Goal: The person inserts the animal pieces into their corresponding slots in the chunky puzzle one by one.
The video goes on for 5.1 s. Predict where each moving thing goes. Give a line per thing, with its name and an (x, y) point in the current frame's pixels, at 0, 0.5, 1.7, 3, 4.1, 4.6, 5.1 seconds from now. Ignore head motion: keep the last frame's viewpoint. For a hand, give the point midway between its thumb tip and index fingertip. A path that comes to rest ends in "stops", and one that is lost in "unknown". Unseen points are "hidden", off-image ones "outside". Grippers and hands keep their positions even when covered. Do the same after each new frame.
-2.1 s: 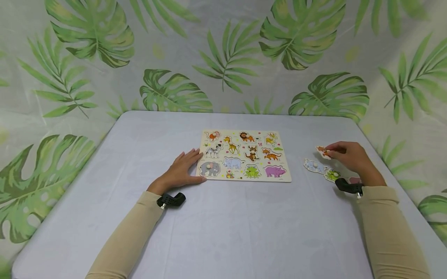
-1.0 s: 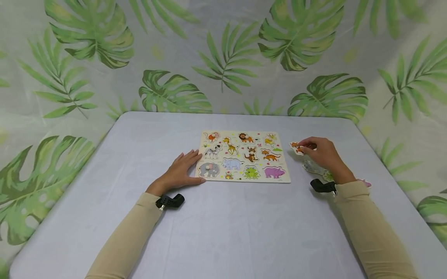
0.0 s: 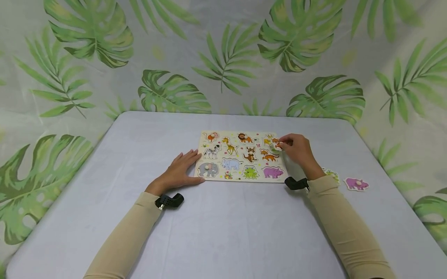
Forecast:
orange tiger puzzle piece: (279, 144) (272, 148) (268, 155) stops
right hand: (282, 143) (275, 147) (269, 154) (270, 154) (292, 147) (299, 146) (303, 151)

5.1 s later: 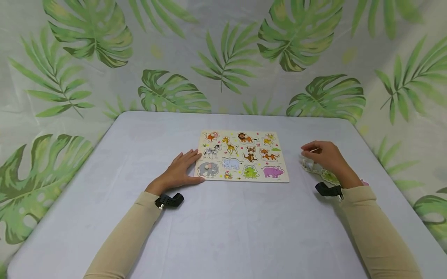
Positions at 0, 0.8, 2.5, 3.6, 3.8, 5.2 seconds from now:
light blue animal puzzle piece: (312, 167) (312, 167) (312, 166) (311, 164) (308, 163) (286, 168)
right hand: (303, 150) (310, 158) (313, 167) (313, 163) (310, 163) (290, 167)

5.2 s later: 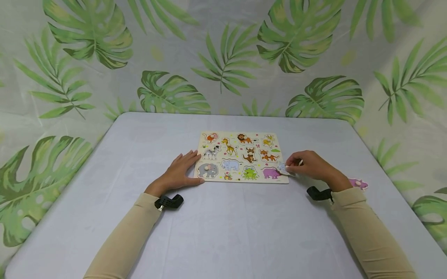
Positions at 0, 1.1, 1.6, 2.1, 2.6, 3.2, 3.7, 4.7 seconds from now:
light blue animal puzzle piece: (286, 169) (269, 164) (256, 161) (247, 159) (239, 159) (230, 158) (231, 161) (230, 164)
right hand: (289, 168) (271, 164) (260, 160) (250, 159) (244, 158) (235, 158) (235, 161) (233, 164)

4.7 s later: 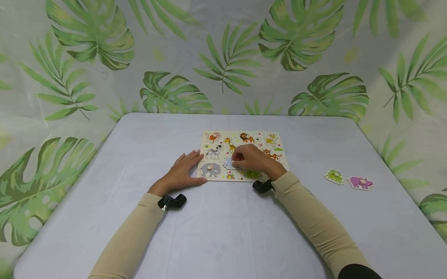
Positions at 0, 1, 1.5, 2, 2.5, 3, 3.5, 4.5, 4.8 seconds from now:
right hand: (235, 163) (235, 163) (235, 162) (236, 160) (240, 155) (246, 152) (262, 153) (296, 160) (301, 161)

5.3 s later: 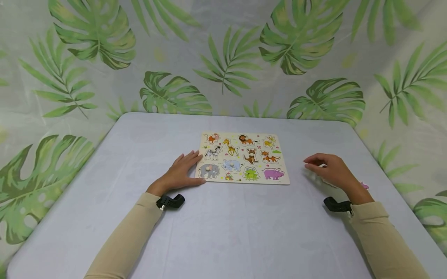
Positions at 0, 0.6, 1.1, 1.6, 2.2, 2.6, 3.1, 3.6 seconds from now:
right hand: (307, 164) (317, 166) (326, 165) (332, 168) (333, 173) (333, 175) stops

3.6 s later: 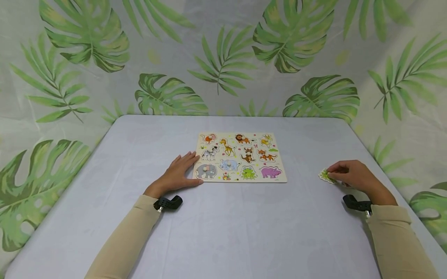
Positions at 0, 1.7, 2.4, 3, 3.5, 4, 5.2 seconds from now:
green frog puzzle piece: (328, 176) (315, 175) (303, 172) (289, 165) (276, 161) (269, 158) (254, 162)
right hand: (329, 173) (317, 170) (304, 170) (291, 164) (279, 160) (271, 156) (257, 160)

